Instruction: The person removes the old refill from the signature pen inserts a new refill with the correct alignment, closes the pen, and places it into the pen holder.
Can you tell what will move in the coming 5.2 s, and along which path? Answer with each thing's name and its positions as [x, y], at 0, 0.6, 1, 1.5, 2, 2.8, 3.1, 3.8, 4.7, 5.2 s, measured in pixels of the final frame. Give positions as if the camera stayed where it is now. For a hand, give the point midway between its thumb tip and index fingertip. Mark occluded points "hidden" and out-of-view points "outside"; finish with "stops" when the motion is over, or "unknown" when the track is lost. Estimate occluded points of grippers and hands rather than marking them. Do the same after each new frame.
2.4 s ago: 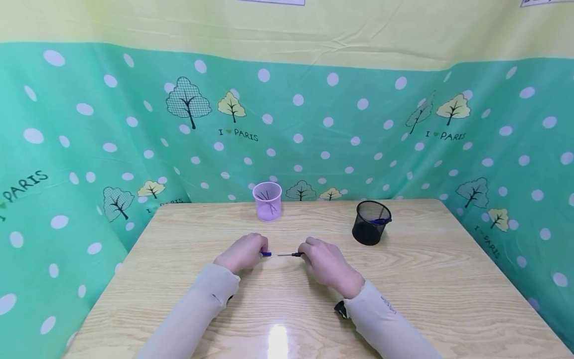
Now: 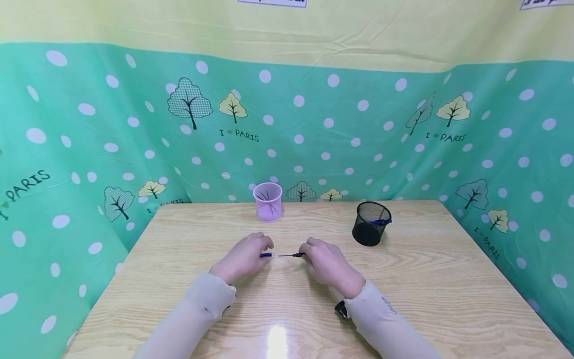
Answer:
left hand: [267, 256] [272, 258] [275, 259] [279, 260] [279, 260] [280, 261] stops

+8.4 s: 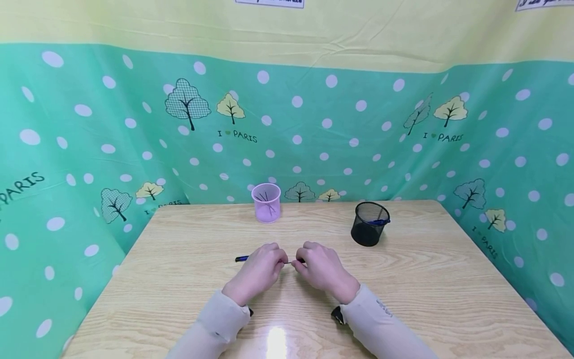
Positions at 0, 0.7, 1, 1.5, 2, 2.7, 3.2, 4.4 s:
thin pen refill: [288, 262] [287, 262] [287, 262] [286, 262] [286, 261] [286, 260] [285, 260] [278, 253]
left hand: [281, 266] [278, 265] [277, 265] [276, 264] [275, 264] [273, 263] [271, 262] [262, 257]

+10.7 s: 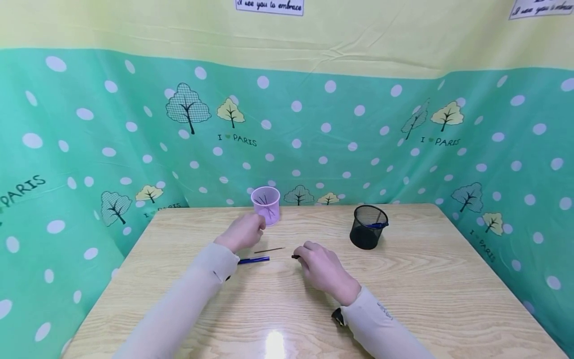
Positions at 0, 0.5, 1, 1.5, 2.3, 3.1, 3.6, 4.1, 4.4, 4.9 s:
left hand: [258, 233] [262, 220] [263, 211] [266, 209] [268, 210] stops

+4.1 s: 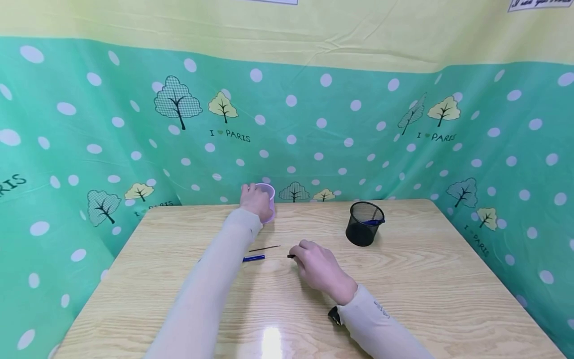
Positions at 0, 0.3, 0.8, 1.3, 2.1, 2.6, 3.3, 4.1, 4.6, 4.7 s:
left hand: [264, 207] [265, 207] [266, 207] [265, 207] [265, 208] [268, 206] [269, 198] [265, 186] [264, 180] [264, 178]

